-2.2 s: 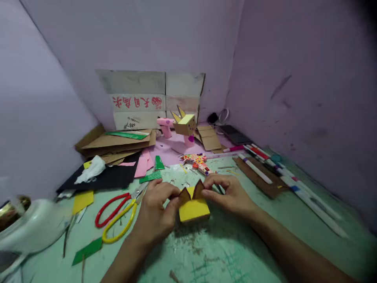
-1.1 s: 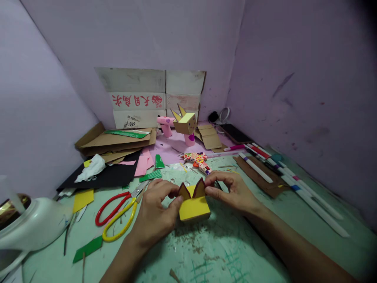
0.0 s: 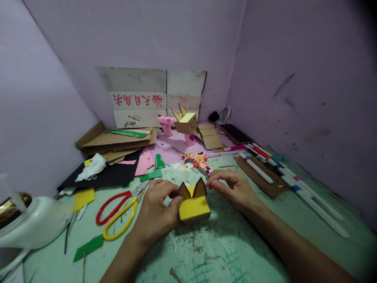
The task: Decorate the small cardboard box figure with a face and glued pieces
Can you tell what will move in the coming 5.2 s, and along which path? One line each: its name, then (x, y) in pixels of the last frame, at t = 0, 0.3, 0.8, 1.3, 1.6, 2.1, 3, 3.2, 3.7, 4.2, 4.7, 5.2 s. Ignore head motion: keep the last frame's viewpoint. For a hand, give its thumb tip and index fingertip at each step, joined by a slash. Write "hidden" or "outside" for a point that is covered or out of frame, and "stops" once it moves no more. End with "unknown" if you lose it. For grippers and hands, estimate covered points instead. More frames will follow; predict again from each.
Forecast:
right hand: (208, 181)/(209, 190) (210, 178)/(210, 189) (203, 192)/(205, 194) stops

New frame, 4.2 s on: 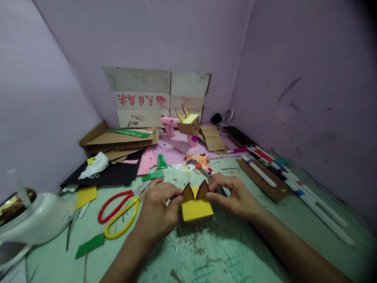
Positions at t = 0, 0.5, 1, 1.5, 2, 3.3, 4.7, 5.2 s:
cardboard box figure with yellow top and pointed ears: (197, 207) (197, 207) (196, 207) (196, 207) (197, 207) (202, 189) (195, 192) (195, 191)
left hand: (178, 195)/(182, 205) (179, 196)/(182, 205) (178, 196)/(182, 205) (179, 195)/(182, 204) (179, 196)/(182, 205) (182, 190)/(176, 173) unknown
right hand: (206, 194)/(211, 197) (206, 194)/(211, 197) (206, 193)/(211, 198) (206, 194)/(212, 198) (205, 194)/(211, 198) (209, 205)/(197, 169) (203, 208)/(188, 181) (206, 207)/(189, 178)

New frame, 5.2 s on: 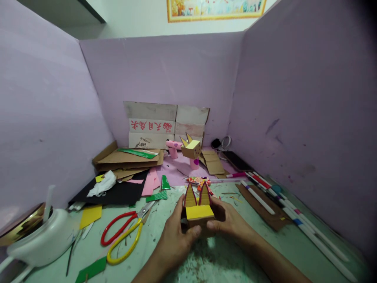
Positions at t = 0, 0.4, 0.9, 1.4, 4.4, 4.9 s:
cardboard box figure with yellow top and pointed ears: (199, 213) (188, 205) (201, 213) (206, 213) (211, 214) (211, 215)
scissors with red and yellow handles: (128, 229) (128, 229) (128, 229) (137, 223) hidden hidden
right hand: (209, 229)/(193, 201) (224, 192)/(213, 185) (209, 226)/(196, 195) (213, 223)/(201, 198) (219, 228)/(201, 196) (219, 229)/(202, 203)

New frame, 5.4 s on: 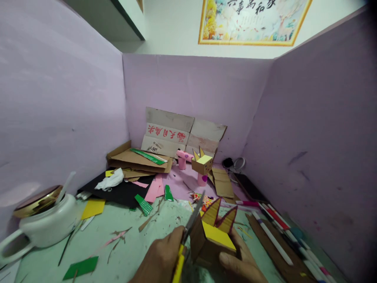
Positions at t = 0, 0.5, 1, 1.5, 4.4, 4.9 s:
cardboard box figure with yellow top and pointed ears: (214, 238) (212, 233) (217, 235) (225, 242) (226, 247) (215, 224)
scissors with red and yellow handles: (183, 245) (162, 233) (151, 224) (161, 242) (147, 242) (141, 220)
left hand: (185, 249)/(189, 240) (175, 220)/(172, 218) (162, 210)/(159, 207) (149, 247)/(170, 223) (134, 237)/(156, 222) (134, 222)/(142, 214)
right hand: (225, 257)/(207, 212) (218, 252)/(207, 211) (230, 245)/(223, 206) (242, 257)/(227, 201) (248, 264)/(224, 206) (228, 240)/(222, 209)

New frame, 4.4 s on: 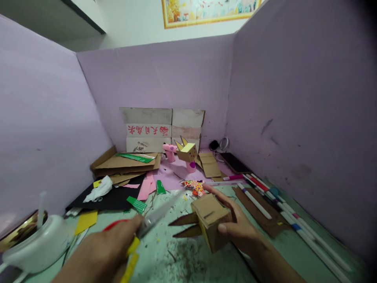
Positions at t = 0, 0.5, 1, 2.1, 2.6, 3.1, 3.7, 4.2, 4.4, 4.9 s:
cardboard box figure with yellow top and pointed ears: (207, 222) (199, 204) (190, 209) (187, 218) stops
scissors with red and yellow handles: (134, 238) (135, 220) (127, 226) stops
colorful patterned hot glue gun: (196, 187) (196, 187) (196, 187) (196, 187) (196, 187) (196, 187) (196, 187) (210, 174) (225, 179) (205, 221)
left hand: (123, 238)/(144, 218) (129, 224)/(137, 214) (193, 229)/(185, 195) (175, 206)/(176, 207) (175, 207)/(176, 212) (174, 207)/(177, 211) (177, 208)/(179, 210) (176, 205)/(179, 211) (177, 205)/(178, 212) (176, 207)/(179, 214)
right hand: (223, 230)/(205, 187) (210, 215)/(206, 190) (197, 229)/(190, 201) (194, 204)/(192, 200) (194, 204)/(193, 207) (194, 204)/(193, 207) (210, 190)/(211, 194) (205, 186)/(208, 184) (221, 192)/(224, 196) (212, 242)/(212, 240)

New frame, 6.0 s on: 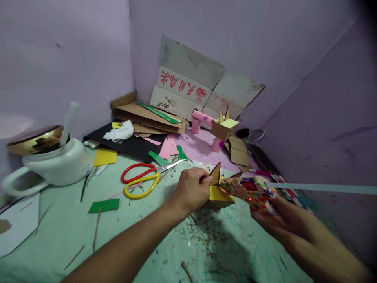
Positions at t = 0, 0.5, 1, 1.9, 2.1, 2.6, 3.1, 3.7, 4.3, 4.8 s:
colorful patterned hot glue gun: (252, 193) (311, 175) (244, 163) (240, 167) stops
left hand: (210, 177)/(212, 185) (209, 176)/(211, 183) (211, 176)/(210, 181) (211, 176)/(211, 181) (213, 178)/(212, 183) (211, 178)/(214, 184) (210, 178)/(213, 185) (211, 178)/(211, 184) (212, 171)/(207, 175) (211, 176)/(210, 181)
right hand: (249, 207)/(239, 196) (284, 185)/(284, 187) (235, 173)/(233, 173) (293, 269)/(275, 232) (230, 209)/(233, 162) (219, 203)/(224, 161) (216, 204)/(223, 164) (217, 203)/(222, 164) (224, 199)/(225, 165) (235, 181)/(230, 182)

